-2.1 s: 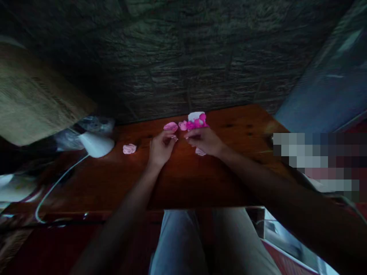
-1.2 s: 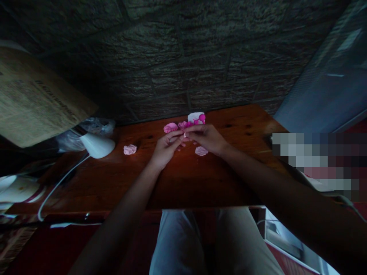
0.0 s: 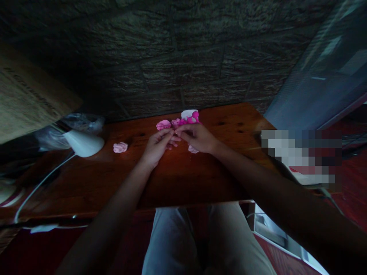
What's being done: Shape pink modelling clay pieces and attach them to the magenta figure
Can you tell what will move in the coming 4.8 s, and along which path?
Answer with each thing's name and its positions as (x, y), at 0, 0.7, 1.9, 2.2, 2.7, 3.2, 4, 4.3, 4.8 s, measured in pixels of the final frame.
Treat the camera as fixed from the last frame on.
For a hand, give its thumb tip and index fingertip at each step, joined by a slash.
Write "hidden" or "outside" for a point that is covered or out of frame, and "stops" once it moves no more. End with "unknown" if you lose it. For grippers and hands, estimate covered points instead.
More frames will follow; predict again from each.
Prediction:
small light pink clay piece: (174, 132) hidden (181, 135) (178, 136) (174, 135) (167, 131) hidden hidden (178, 135)
left hand: (177, 131)/(176, 134) (175, 129)/(175, 134) (183, 143)/(182, 133) (181, 141)/(182, 133) (179, 137)/(179, 135) (174, 130)/(175, 136) (180, 137)/(179, 136) (181, 139)/(181, 135) (182, 139)/(180, 133)
right hand: (176, 134)/(172, 138) (175, 128)/(179, 134) (175, 133)/(176, 136) (174, 137)/(176, 141) (173, 137)/(175, 143) (177, 132)/(176, 137) (172, 136)/(174, 142) stops

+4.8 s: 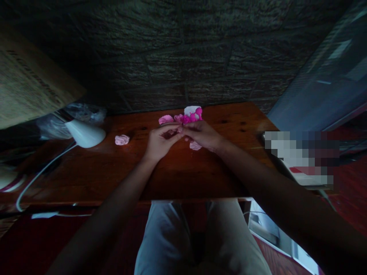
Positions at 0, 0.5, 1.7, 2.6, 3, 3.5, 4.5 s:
small light pink clay piece: (180, 130) (180, 129) (178, 127) (175, 125) (175, 128) (176, 131) (177, 132)
left hand: (184, 134)/(182, 127) (183, 132)/(182, 127) (183, 133)/(183, 127) (178, 124)/(175, 127) (176, 126)/(173, 124) (181, 131)/(180, 126) (179, 127)/(180, 128)
right hand: (173, 129)/(177, 135) (174, 127)/(176, 133) (175, 126)/(177, 133) (178, 122)/(177, 127) (179, 119)/(178, 125) (175, 137)/(174, 135) (176, 135)/(174, 136)

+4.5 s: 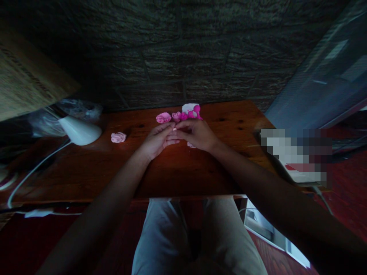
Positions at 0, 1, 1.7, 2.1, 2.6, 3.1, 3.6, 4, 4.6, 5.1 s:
left hand: (177, 124)/(177, 125) (176, 128)/(178, 124) (176, 122)/(175, 124) (178, 122)/(175, 124) (179, 126)/(175, 126) (177, 121)/(174, 124) (178, 122)/(174, 125) (174, 118)/(172, 126) (173, 116)/(172, 125) (174, 121)/(171, 120)

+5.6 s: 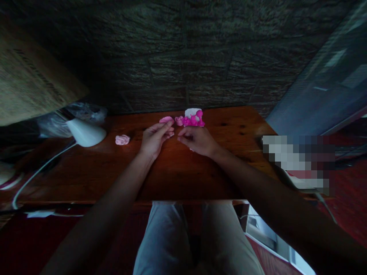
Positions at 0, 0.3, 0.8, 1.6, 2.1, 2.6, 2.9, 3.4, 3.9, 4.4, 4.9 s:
left hand: (175, 124)/(172, 126) (170, 120)/(166, 124) (170, 125)/(165, 123) (168, 119)/(165, 126) (173, 127)/(165, 124) (165, 120)/(164, 125) (171, 121)/(164, 126) (162, 111)/(160, 130) (171, 118)/(165, 129) (173, 123)/(170, 123) (164, 113)/(166, 126)
right hand: (178, 139)/(176, 140) (179, 143)/(178, 144) (178, 144)/(177, 145) stops

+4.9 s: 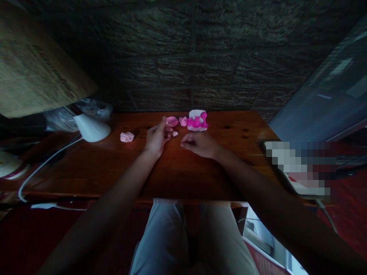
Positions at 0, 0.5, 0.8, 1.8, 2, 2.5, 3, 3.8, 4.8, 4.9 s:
small light pink clay piece: (167, 124) (167, 123) (168, 122) (170, 124) (170, 123) (168, 123) (175, 124) stops
left hand: (170, 112)/(171, 125) (172, 115)/(169, 127) (175, 121)/(172, 122) (174, 123)/(171, 123) (176, 122)/(172, 123) (169, 111)/(171, 128) (181, 119)/(179, 133) (180, 121)/(178, 132) (181, 124)/(178, 130) (181, 124)/(178, 130)

